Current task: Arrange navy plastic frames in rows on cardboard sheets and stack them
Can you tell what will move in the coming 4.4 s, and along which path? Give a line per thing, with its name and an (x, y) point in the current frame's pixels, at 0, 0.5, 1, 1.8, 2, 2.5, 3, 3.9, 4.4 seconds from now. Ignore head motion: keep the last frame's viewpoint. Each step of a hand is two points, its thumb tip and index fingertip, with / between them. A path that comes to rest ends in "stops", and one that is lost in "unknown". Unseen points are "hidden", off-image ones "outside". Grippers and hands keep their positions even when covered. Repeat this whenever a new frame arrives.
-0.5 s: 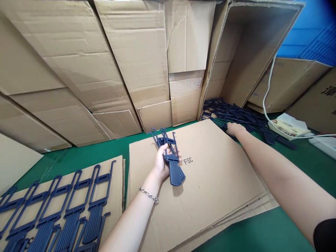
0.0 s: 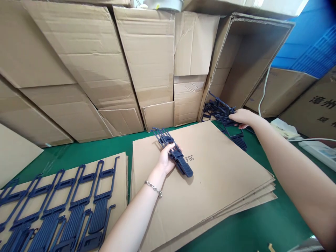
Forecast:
stack of navy plastic frames: (174, 152) (178, 153) (179, 155) (177, 158) (178, 159) (177, 156) (172, 154) (170, 155) (174, 159)
navy plastic frame: hidden hidden (228, 136) (228, 136) (228, 136) (228, 136) (235, 140) (195, 137) (215, 136)
left hand: (175, 143)/(178, 145) (177, 143)/(181, 146) (179, 144)/(182, 143) (175, 142)/(181, 145) (178, 144)/(184, 146) (175, 142)/(184, 146) (168, 139)/(177, 143) (163, 140)/(172, 140) (169, 142)/(178, 142)
right hand: (230, 119)/(231, 122) (206, 118)/(212, 123) (183, 140)/(182, 137) (189, 164)/(188, 152) (189, 167)/(188, 153) (230, 134)/(231, 130) (238, 144)/(242, 141) (200, 145)/(202, 139) (219, 145)/(221, 137)

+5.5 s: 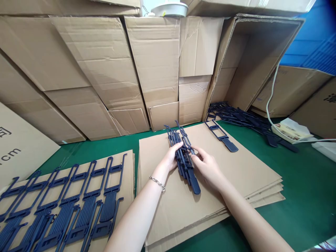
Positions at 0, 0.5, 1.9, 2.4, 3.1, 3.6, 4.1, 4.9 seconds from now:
stack of navy plastic frames: (181, 159) (181, 158) (174, 148) stops
navy plastic frame: (186, 142) (206, 142) (210, 139) stops
navy plastic frame: hidden hidden (180, 150) (184, 144) (193, 144) (194, 144) (196, 142) (198, 143)
left hand: (182, 142)/(187, 147) (180, 141)/(187, 146) (170, 136)/(177, 138) (170, 137)/(175, 138) (169, 138)/(173, 139) (170, 138)/(173, 139) (171, 138)/(174, 140) (170, 137)/(176, 138)
right hand: (193, 154)/(190, 146) (208, 155)/(211, 147) (189, 166)/(187, 154) (196, 158)/(191, 151) (199, 157)/(202, 150) (200, 157)/(204, 149) (201, 157)/(202, 155) (187, 167)/(185, 154)

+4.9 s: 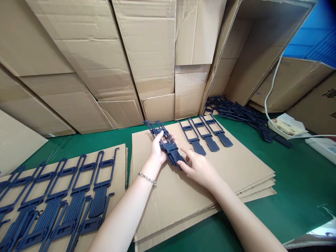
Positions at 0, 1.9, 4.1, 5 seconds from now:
stack of navy plastic frames: (167, 146) (157, 144) hidden hidden
left hand: (163, 132)/(170, 133) (149, 134)/(156, 135) (140, 155)/(144, 159) unknown
right hand: (180, 162)/(179, 149) (187, 163)/(184, 166) unknown

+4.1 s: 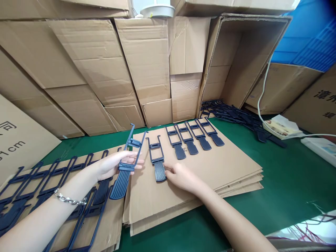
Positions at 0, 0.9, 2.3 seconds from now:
navy plastic frame: (128, 164) hidden (145, 156)

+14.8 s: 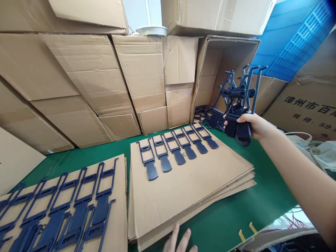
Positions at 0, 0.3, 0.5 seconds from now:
tangled bunch of navy plastic frames: (237, 106) (221, 130) (201, 153)
right hand: (237, 121)/(228, 114) (226, 146)/(206, 140) (213, 169)/(190, 161)

